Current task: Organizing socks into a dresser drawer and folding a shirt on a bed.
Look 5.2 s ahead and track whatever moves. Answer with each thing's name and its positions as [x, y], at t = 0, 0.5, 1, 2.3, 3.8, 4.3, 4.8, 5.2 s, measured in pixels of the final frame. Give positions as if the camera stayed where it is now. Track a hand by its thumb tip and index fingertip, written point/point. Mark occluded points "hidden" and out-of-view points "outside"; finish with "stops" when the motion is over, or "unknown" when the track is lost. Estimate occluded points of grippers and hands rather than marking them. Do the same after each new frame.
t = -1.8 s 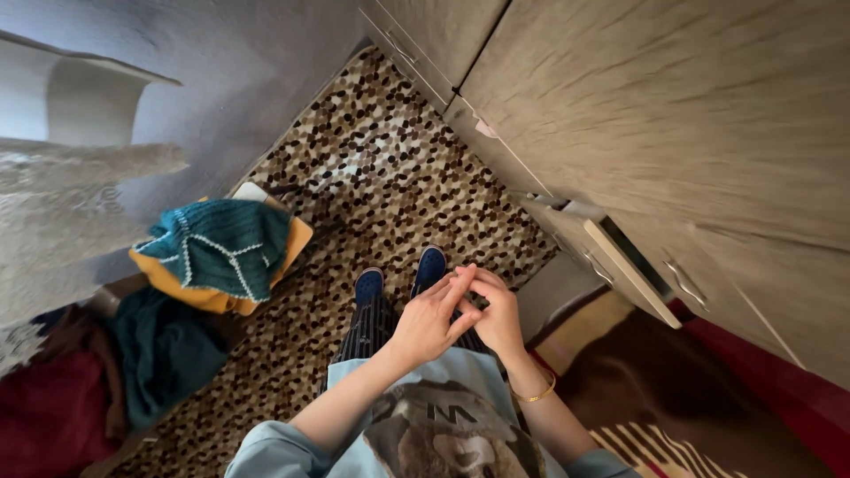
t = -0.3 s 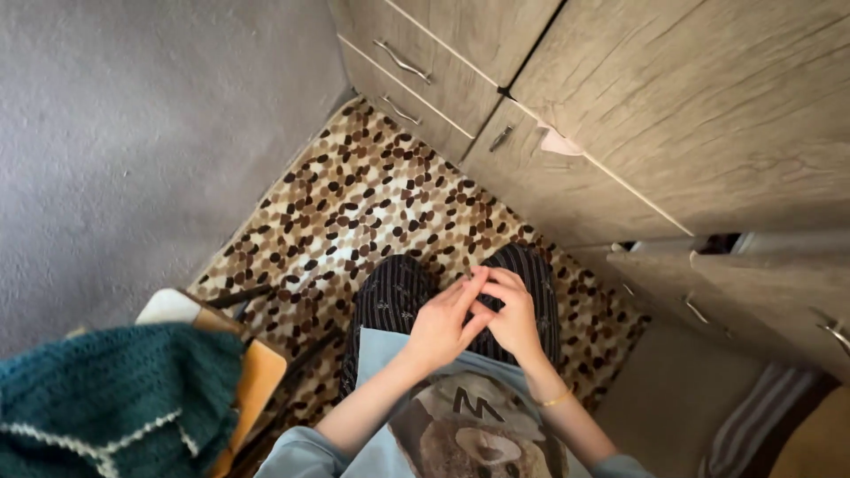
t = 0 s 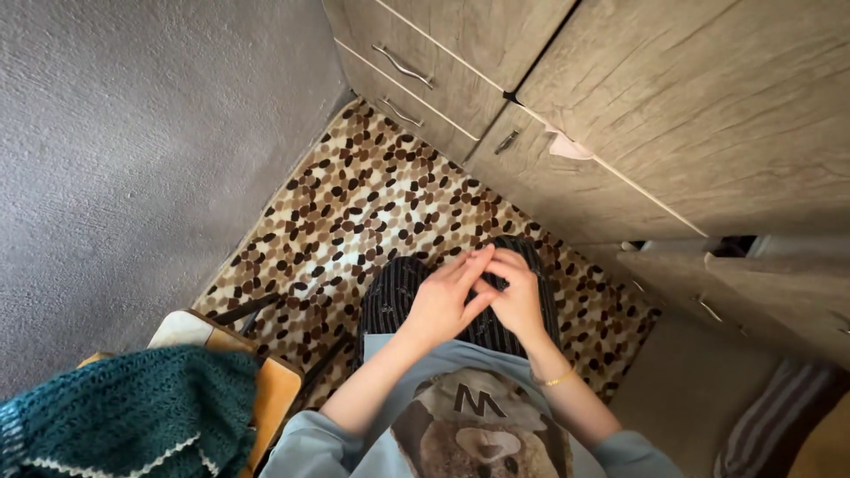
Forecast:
wooden dresser drawer: [405, 69] [408, 60] [397, 65] [340, 148] [322, 133] stops
pale beige-gray sock bundle: hidden hidden hidden [328, 147] [327, 122] [281, 92] [280, 90] [263, 106]
fluffy white and black sock bunch: hidden hidden hidden [361, 188] [361, 188] [363, 181] [440, 101] [451, 111]
left hand: [494, 295]/[487, 244] [418, 95]/[417, 54] [403, 129]/[400, 100] [369, 224]/[364, 213] [347, 174]/[344, 131] [272, 105]/[278, 93] [270, 112]/[273, 90] [355, 150]/[324, 109]
right hand: [472, 279]/[474, 258] [453, 285]/[455, 266] [447, 293]/[448, 272] [374, 302]/[390, 257] [356, 214]/[358, 169] [370, 194]/[373, 176] [471, 103]/[459, 76] [489, 121]/[481, 88]

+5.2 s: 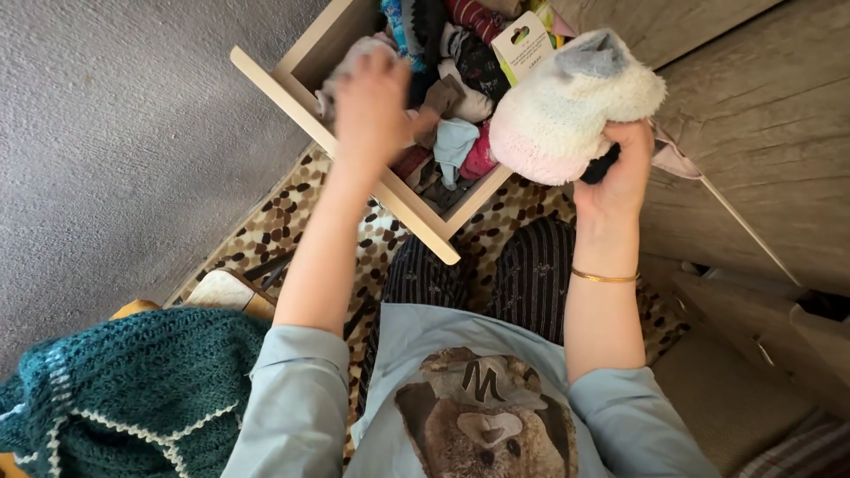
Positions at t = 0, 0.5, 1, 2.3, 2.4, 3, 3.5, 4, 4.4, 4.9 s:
fluffy white and black sock bunch: [571, 109] [564, 116] [600, 120] [619, 153] [626, 156] [630, 152] [418, 138] [413, 169] stops
small brown sock: [441, 101] [440, 89] hidden hidden [435, 193] [435, 193] hidden hidden hidden hidden
small pale blue sock: [454, 146] [454, 146] [467, 142] [454, 178] [454, 178] [454, 178] hidden hidden hidden hidden
gray socks with pink dots: hidden hidden hidden hidden hidden [355, 41] [330, 78] [390, 110] [458, 113] [457, 115]
neon yellow socks with card label: [526, 45] [526, 45] [526, 45] [526, 45] [526, 45] [526, 45] [526, 45] [519, 53] [493, 53] [485, 74]
left hand: [429, 124]/[401, 71] [429, 92]/[438, 73] [470, 155]/[472, 116] [429, 111]/[431, 112] [423, 105]/[425, 107] [344, 30]/[337, 15] [302, 71]/[299, 42] [362, 84]/[376, 70] [448, 51]/[457, 37] [467, 76]/[460, 30]
right hand: [609, 126]/[608, 83] [599, 134]/[598, 100] [637, 134]/[636, 98] [654, 177]/[654, 159] [661, 179]/[663, 155] [669, 174]/[673, 140] [429, 156]/[432, 129] [493, 82]/[535, 45] [429, 144]/[461, 81] [441, 166]/[453, 139]

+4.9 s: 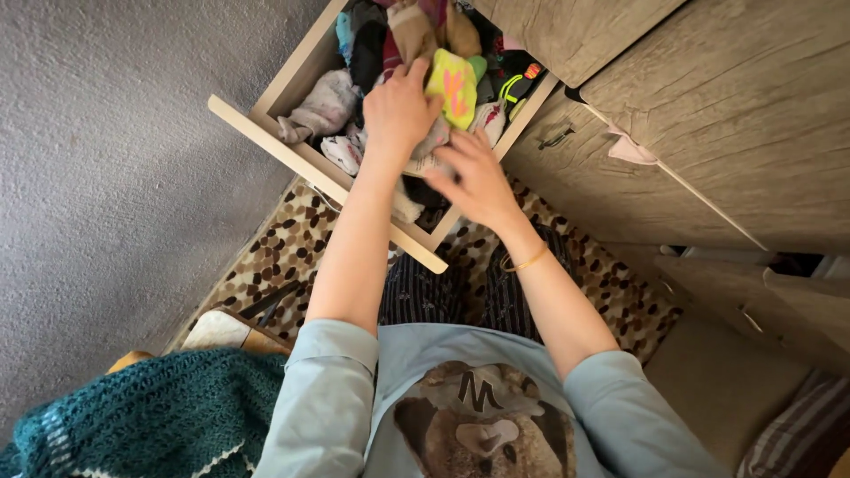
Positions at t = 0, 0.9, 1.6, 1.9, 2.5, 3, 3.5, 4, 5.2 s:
gray socks with pink dots: [432, 135] [414, 120] [406, 106] [403, 108] [406, 106] [404, 106] [380, 105] [427, 222] [513, 355]
neon yellow socks with card label: [452, 96] [420, 162] [417, 129] stops
tan socks: [412, 32] [373, 49] [346, 35] [344, 38] [353, 38] [359, 45] [360, 57] stops
mint blue patterned socks: hidden hidden hidden hidden hidden [447, 51] [471, 88] [522, 156] [558, 306]
left hand: [436, 100]/[424, 60] [431, 74]/[408, 68] [403, 60]/[395, 64] [401, 58]/[391, 63] [403, 58]/[394, 62] [403, 58]/[389, 61] [380, 53]/[369, 53] [418, 163]/[441, 157] [539, 315]/[538, 285]
right hand: [422, 183]/[431, 158] [411, 151]/[421, 115] [431, 50]/[428, 52] [442, 38]/[452, 16] [457, 0]/outside [443, 64]/[455, 45] [516, 93]/[501, 74] [535, 186]/[576, 198] [562, 280]/[562, 269]

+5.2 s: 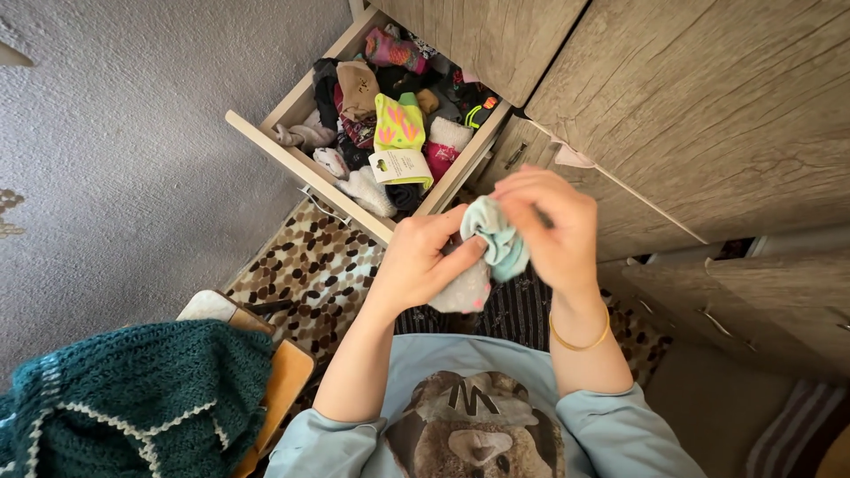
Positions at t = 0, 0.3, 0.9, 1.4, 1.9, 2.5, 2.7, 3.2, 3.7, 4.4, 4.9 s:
gray socks with pink dots: [461, 285] [453, 291] [465, 292] [482, 293] [460, 297] [476, 303] [475, 294] [471, 287] [439, 287] [460, 273] [462, 280]
mint blue patterned socks: [495, 236] [479, 237] [486, 241] [508, 239] [511, 247] [511, 213] [480, 206] [480, 218] [479, 225] [464, 204] [467, 201]
left hand: [480, 246]/[480, 224] [470, 237]/[480, 230] [457, 221]/[462, 226] [496, 241]/[487, 223] [468, 231]/[469, 227] [508, 259]/[486, 207] [492, 247]/[486, 216] [492, 244]/[472, 194] [435, 218]/[451, 213] [446, 214]/[454, 207] [472, 224]/[465, 203]
right hand: [494, 209]/[495, 203] [503, 209]/[504, 198] [496, 217]/[491, 214] [542, 216]/[518, 215] [571, 198]/[535, 209] [579, 194]/[553, 196] [522, 218]/[542, 196] [498, 225]/[507, 218] [537, 212]/[530, 212] [506, 224]/[504, 222] [506, 222]/[500, 221]

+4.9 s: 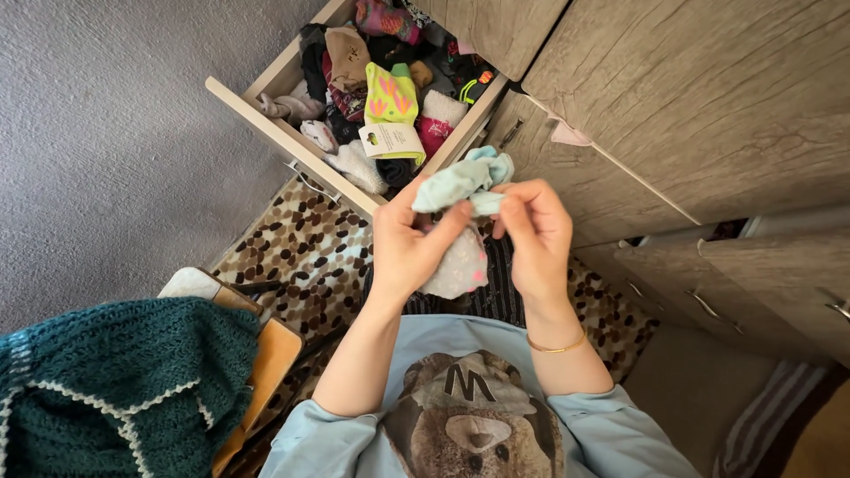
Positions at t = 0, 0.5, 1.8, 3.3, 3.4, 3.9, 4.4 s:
gray socks with pink dots: [458, 263] [436, 274] [439, 293] [449, 311] [440, 314] [474, 306] [472, 311]
mint blue patterned socks: [465, 182] [483, 212] [466, 214] [478, 234] [488, 232] [485, 225] [505, 252]
left hand: [470, 206]/[463, 184] [457, 221]/[467, 198] [450, 222]/[467, 223] [472, 249]/[483, 244] [468, 249]/[484, 248] [487, 235]/[485, 218] [462, 237]/[477, 246]
right hand: [505, 204]/[498, 204] [552, 178]/[531, 182] [531, 236]/[497, 248] [496, 229]/[503, 207] [518, 214]/[515, 213] [503, 233]/[512, 227] [572, 217]/[545, 214]

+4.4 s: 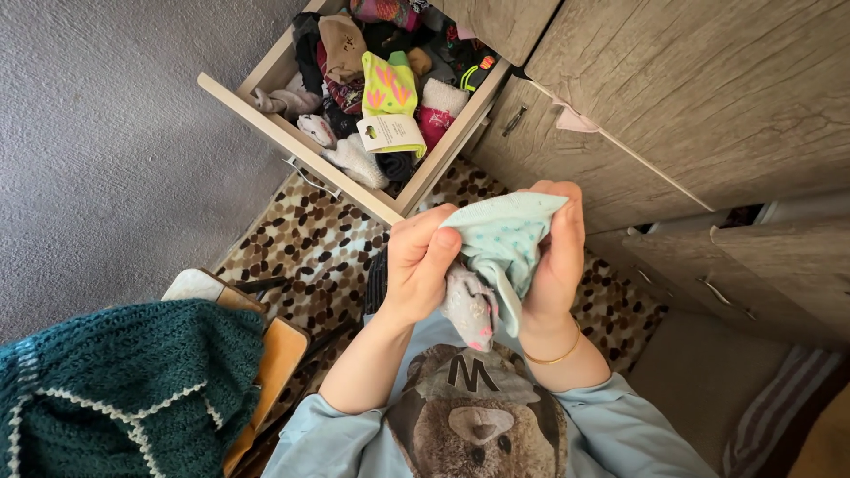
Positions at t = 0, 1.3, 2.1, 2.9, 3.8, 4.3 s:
gray socks with pink dots: [469, 307] [472, 299] [465, 290] [462, 331] [487, 343] [500, 315]
mint blue patterned socks: [502, 244] [499, 223] [497, 222] [500, 270] [519, 266] [516, 249]
left hand: [457, 231]/[474, 238] [500, 239]/[497, 193] [479, 211]/[467, 189] [479, 250]/[486, 252] [520, 288]/[512, 251] [488, 273]/[494, 281]
right hand: [572, 206]/[543, 203] [528, 183]/[527, 169] [575, 198]/[561, 200] [528, 278]/[523, 224] [545, 241]/[522, 216] [562, 252]/[586, 287]

